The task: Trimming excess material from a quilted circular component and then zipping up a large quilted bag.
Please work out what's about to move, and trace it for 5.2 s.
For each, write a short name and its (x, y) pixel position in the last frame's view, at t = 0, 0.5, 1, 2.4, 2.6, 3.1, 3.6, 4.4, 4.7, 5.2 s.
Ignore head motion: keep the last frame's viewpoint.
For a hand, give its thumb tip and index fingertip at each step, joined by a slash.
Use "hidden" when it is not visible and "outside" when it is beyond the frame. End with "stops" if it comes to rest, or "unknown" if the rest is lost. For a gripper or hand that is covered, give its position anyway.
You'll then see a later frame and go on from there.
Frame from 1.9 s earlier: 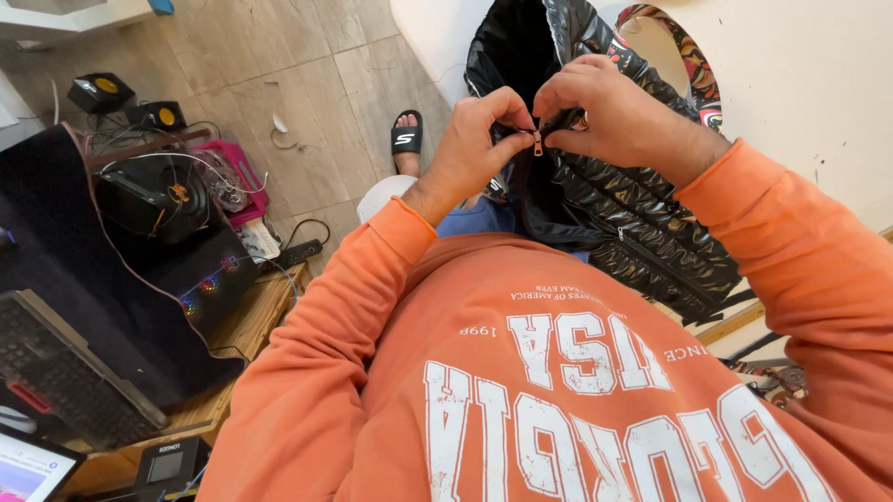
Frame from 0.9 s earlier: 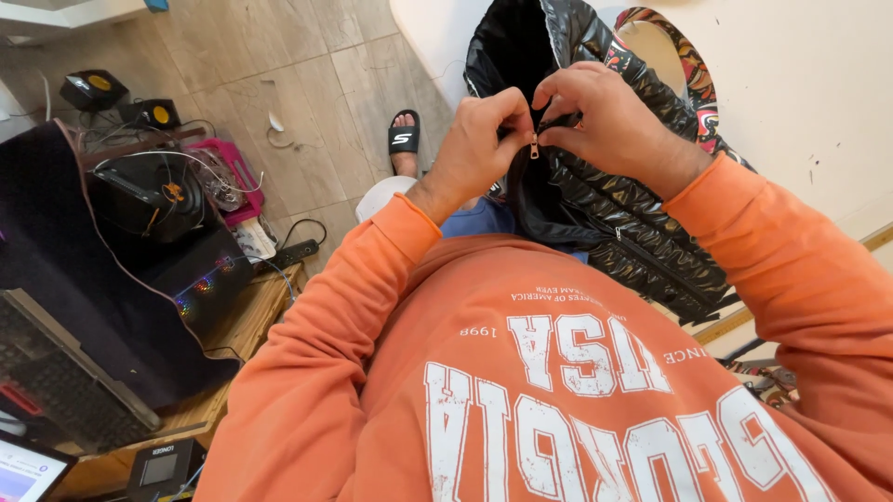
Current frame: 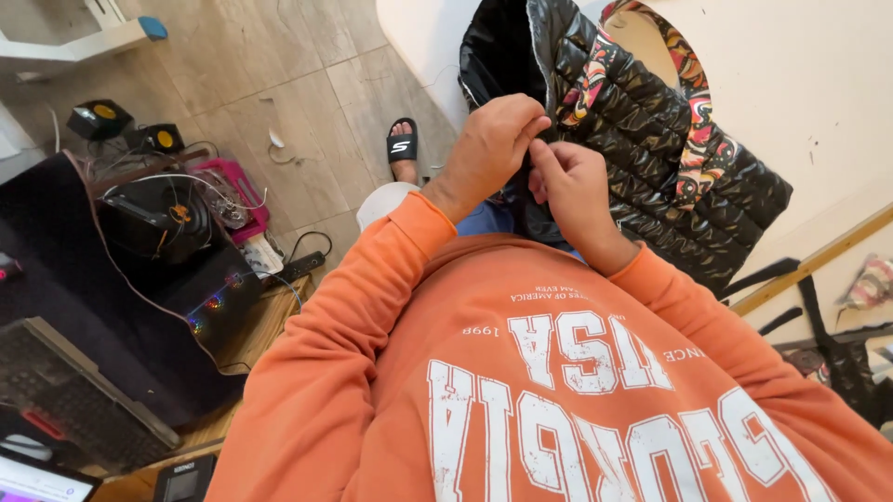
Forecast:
black quilted bag with patterned straps: (625, 156) (621, 152) (631, 148) (635, 156) (627, 149) (646, 159) (658, 169) (653, 185) (675, 197) (684, 209)
left hand: (550, 118)/(542, 120) (551, 119)/(542, 121) (553, 115)/(547, 118) (555, 123)/(526, 141) (495, 82)/(470, 111) (537, 133)/(507, 132) (532, 120)/(511, 134) (502, 83)/(496, 99) (522, 63)/(516, 76) (514, 44)/outside
right hand: (536, 141)/(527, 177) (542, 143)/(532, 170) (547, 145)/(535, 169) (549, 147)/(539, 169) (559, 162)/(556, 189) (574, 173)/(563, 185) (574, 172)/(562, 184) (635, 239)/(630, 248) (677, 254)/(670, 266) (686, 249)/(679, 257)

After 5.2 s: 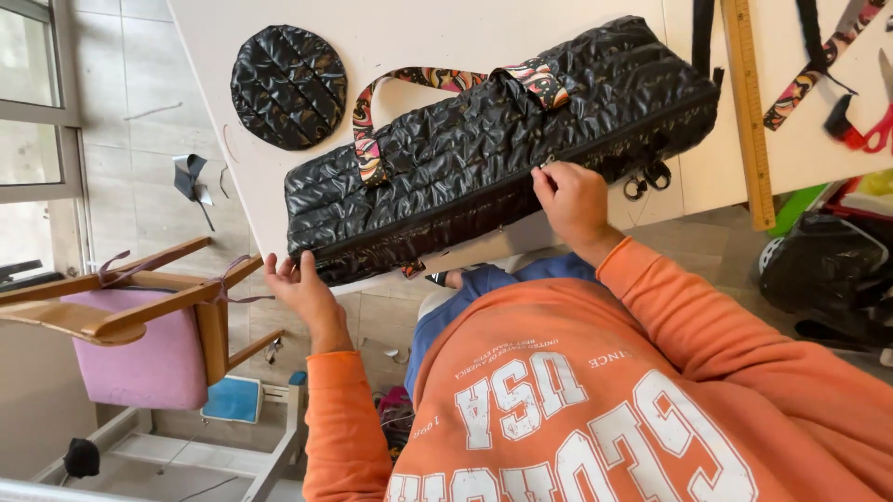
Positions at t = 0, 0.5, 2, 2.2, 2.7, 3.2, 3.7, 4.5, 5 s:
black quilted bag with patterned straps: (500, 156) (510, 158) (497, 130) (489, 134) (475, 144) (470, 142) (466, 142) (464, 141) (471, 141)
left hand: (310, 253)/(272, 255) (526, 225)/(524, 193) (455, 192)/(456, 188) (457, 187)/(456, 183) (452, 184)/(450, 180) (439, 184)/(436, 178) (441, 181)/(434, 171) (445, 187)/(443, 197) (436, 260)/(403, 260)
right hand: (537, 170)/(543, 178) (552, 195)/(554, 199) (555, 142)/(560, 141) (545, 152)/(556, 151) (491, 166)/(494, 171) (500, 159)/(500, 167) (497, 161)/(493, 162) (519, 151)/(508, 148) (522, 162)/(514, 155)

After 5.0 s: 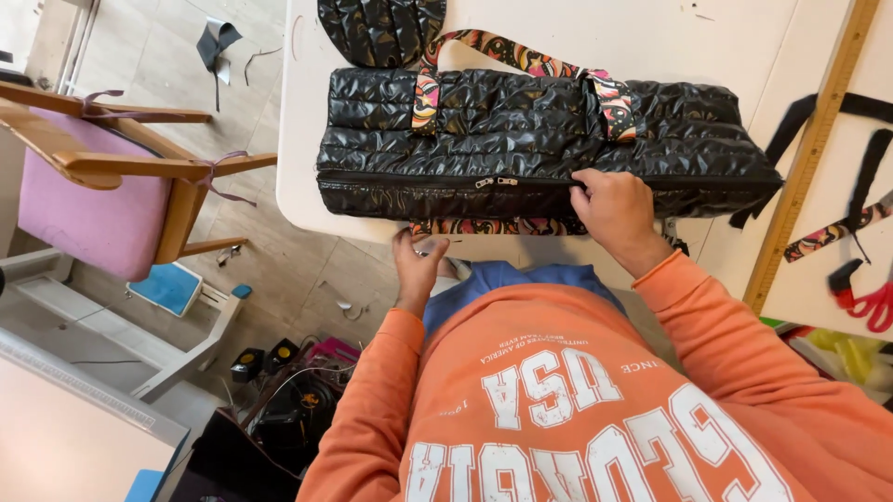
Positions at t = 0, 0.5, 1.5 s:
black quilted bag with patterned straps: (537, 146) (515, 159) (478, 131)
left hand: (448, 242)/(414, 228) (446, 270)/(444, 254) (411, 266)/(371, 161)
right hand: (580, 189)/(575, 179) (580, 59)/(600, 34) outside

